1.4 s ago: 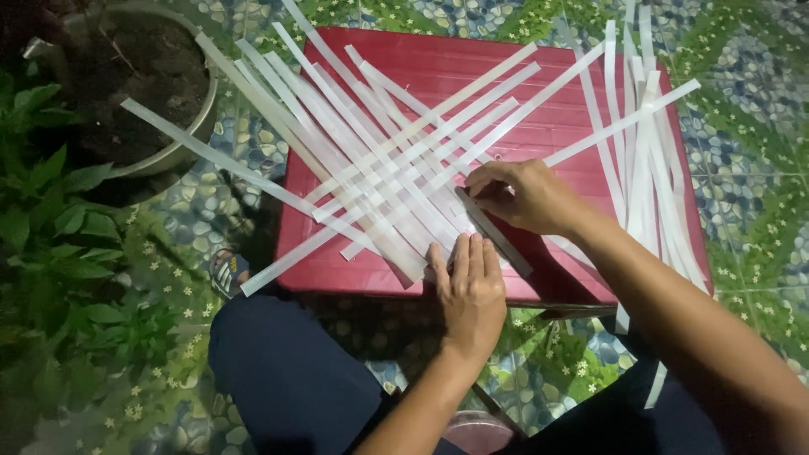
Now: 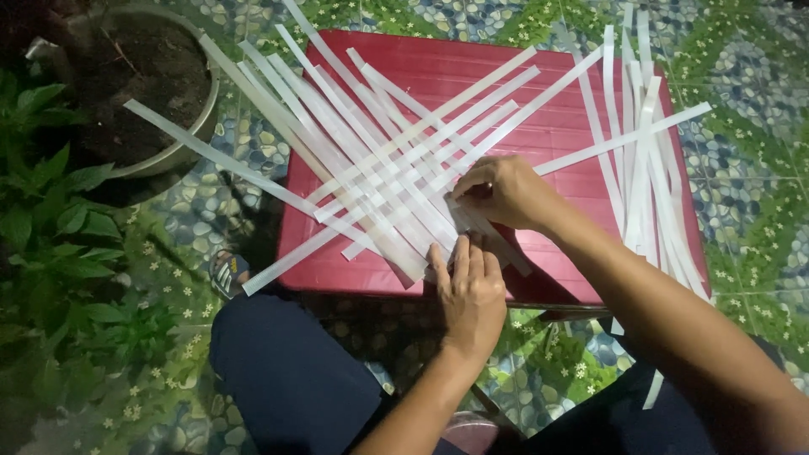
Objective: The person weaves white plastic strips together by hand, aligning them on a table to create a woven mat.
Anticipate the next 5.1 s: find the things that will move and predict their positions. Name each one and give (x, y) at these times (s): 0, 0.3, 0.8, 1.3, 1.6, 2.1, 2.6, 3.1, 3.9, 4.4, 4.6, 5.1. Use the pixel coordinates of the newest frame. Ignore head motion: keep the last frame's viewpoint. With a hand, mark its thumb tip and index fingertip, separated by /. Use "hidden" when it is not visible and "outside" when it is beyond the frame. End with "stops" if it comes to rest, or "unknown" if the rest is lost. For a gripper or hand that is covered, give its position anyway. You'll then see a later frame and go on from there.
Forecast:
white plastic strip: (582, 155) (582, 156) (591, 158) (584, 159) (591, 157) (578, 153) (555, 154) (555, 152) (555, 152) (552, 152) (550, 154) (537, 157)
left hand: (488, 263)/(487, 256) (490, 266)/(488, 258) (491, 269)/(488, 258) (488, 264)/(491, 248) (489, 263)/(493, 247) (489, 265)/(492, 246) (486, 263)/(489, 246) (488, 263)/(491, 246) (480, 277)/(492, 238) (467, 302)/(461, 270) (456, 300)/(461, 283) (451, 306)/(463, 296)
right hand: (465, 202)/(451, 197) (464, 204)/(452, 194) (464, 204)/(454, 191) (530, 168)/(526, 149) (555, 165)/(541, 148) (545, 171)/(531, 163) (526, 172)/(514, 166) (525, 173)/(512, 165) (520, 178)/(508, 162) (435, 220)/(427, 204) (428, 217)/(422, 204) (428, 231)/(419, 215)

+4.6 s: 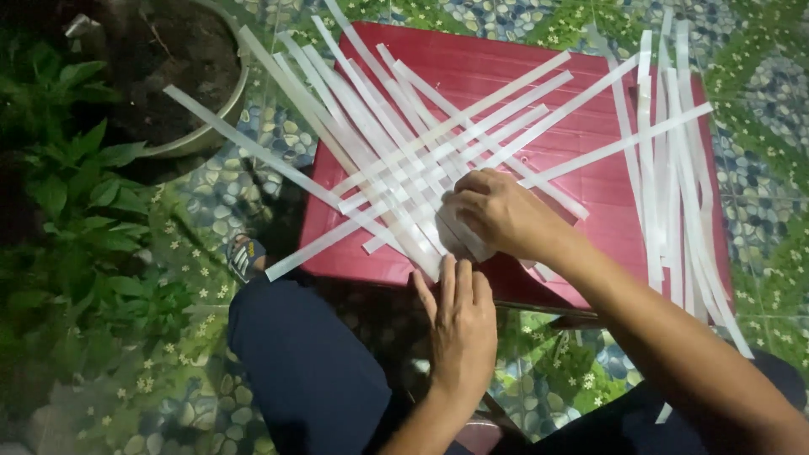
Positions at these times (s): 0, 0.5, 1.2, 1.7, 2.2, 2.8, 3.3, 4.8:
white plastic strip: (583, 159) (570, 161) (566, 164) (569, 164) (577, 176) (574, 173) (554, 153) (552, 165)
left hand: (476, 299)/(481, 282) (470, 305)/(483, 295) (489, 314)/(484, 294) (489, 311)/(459, 280) (487, 308)/(462, 285) (484, 302)/(459, 285) (480, 299)/(460, 284) (476, 311)/(472, 289)
right hand: (453, 215)/(448, 202) (452, 228)/(444, 212) (478, 272)/(449, 242) (469, 256)/(455, 235) (467, 247)/(463, 232) (469, 247)/(468, 232) (474, 242)/(474, 231) (465, 242)/(457, 208)

